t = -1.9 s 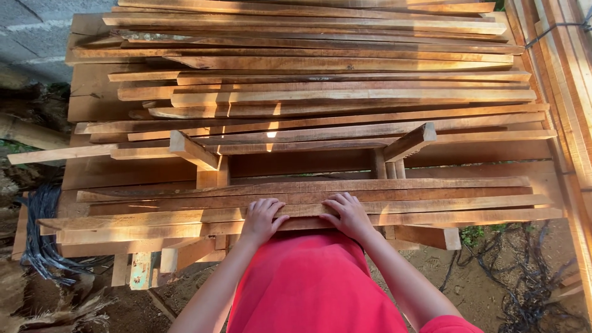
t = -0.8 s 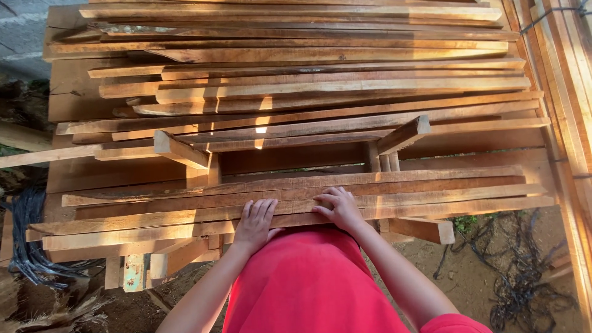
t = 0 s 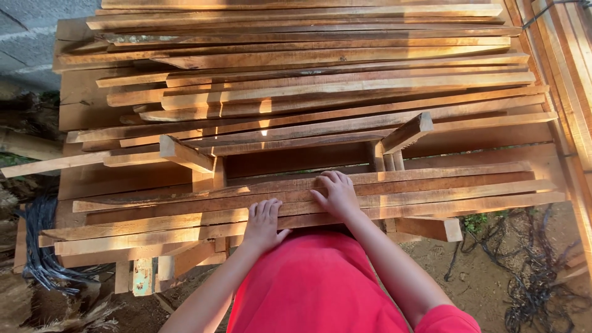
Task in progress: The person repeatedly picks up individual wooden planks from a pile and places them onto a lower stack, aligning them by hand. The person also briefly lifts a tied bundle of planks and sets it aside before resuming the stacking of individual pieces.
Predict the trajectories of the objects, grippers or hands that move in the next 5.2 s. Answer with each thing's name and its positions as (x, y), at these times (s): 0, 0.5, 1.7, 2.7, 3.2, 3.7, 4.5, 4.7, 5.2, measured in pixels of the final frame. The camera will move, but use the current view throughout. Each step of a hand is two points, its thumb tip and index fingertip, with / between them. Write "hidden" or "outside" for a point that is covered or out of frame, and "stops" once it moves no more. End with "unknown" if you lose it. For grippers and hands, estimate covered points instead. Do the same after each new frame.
long pale wooden plank: (278, 134) (278, 134) (278, 134) (300, 73) (300, 109) (301, 155) (303, 166) (301, 166) (296, 175)
light tan wooden plank: (330, 139) (330, 139) (311, 90) (323, 81) (328, 77) stops
left hand: (286, 232)/(279, 202) (286, 231)/(279, 203) (268, 103)/(262, 90) (259, 82)/(261, 62) (248, 122)/(251, 99) (260, 168)/(264, 147) (268, 173)/(272, 157) (272, 174)/(276, 159) (275, 174)/(271, 173)
right hand: (313, 192)/(317, 179) (311, 188)/(319, 175) (334, 97)/(338, 85) (336, 79)/(336, 55) (342, 105)/(341, 80) (349, 151)/(349, 131) (343, 160)/(342, 143) (339, 165)/(338, 150) (330, 169)/(337, 165)

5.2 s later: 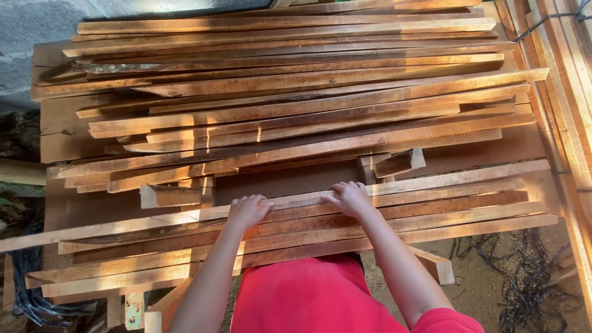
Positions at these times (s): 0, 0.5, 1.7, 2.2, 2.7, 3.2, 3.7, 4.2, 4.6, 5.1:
long pale wooden plank: (291, 202) (290, 207) (286, 225) (289, 225) (289, 227) (286, 219) (286, 224) (288, 220) (285, 227) (286, 230)
left hand: (270, 205)/(265, 203) (269, 218)/(261, 209) (284, 264)/(266, 222) (282, 262)/(269, 224) (285, 265)/(273, 234) (281, 263)/(265, 222) (279, 263)/(265, 221) (279, 259)/(266, 218) stops
right hand: (325, 199)/(332, 192) (327, 212)/(336, 199) (325, 224)/(329, 215) (309, 231)/(316, 218) (304, 237)/(310, 224) (302, 233)/(303, 217) (301, 236)/(304, 221) (298, 226)/(304, 217) (282, 210)/(306, 212) (280, 216)/(304, 214)

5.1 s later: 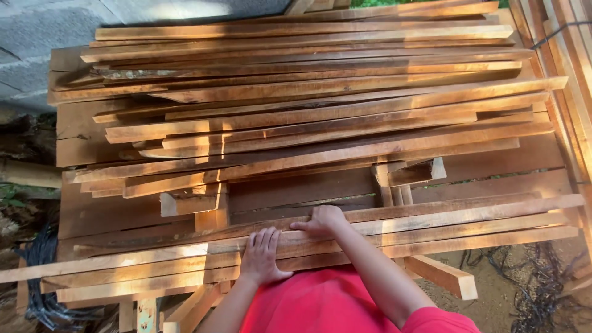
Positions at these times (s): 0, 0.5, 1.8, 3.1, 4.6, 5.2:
orange-brown wooden plank: (338, 153) (338, 153) (330, 180) (293, 206) (291, 224) (291, 217)
left hand: (292, 267)/(277, 226) (292, 215)/(281, 198) (310, 198)/(300, 181) (279, 210)/(277, 202) (294, 241)/(275, 218) (294, 240)/(280, 212)
right hand: (292, 224)/(316, 221) (326, 162)/(334, 148) (318, 192)/(318, 170) (317, 207)/(326, 195) (326, 226)/(331, 213) (324, 224)/(326, 210)

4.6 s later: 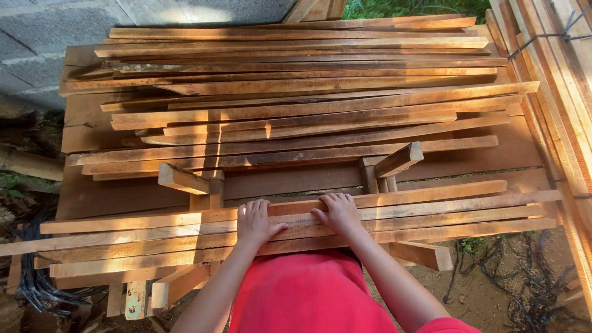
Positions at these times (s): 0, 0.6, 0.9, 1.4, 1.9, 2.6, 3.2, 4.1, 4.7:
left hand: (284, 227)/(268, 204) (285, 226)/(273, 199) (284, 223)/(271, 195) (282, 224)/(271, 198) (284, 224)/(272, 200) (283, 225)/(272, 203) (284, 226)/(272, 205) (294, 250)/(278, 201) (293, 240)/(278, 201)
right hand: (314, 211)/(320, 199) (312, 208)/(315, 195) (311, 206)/(313, 193) (312, 208)/(313, 195) (312, 208)/(314, 193) (308, 210)/(314, 198) (302, 212)/(306, 199) (296, 207)/(306, 200) (297, 205)/(306, 198)

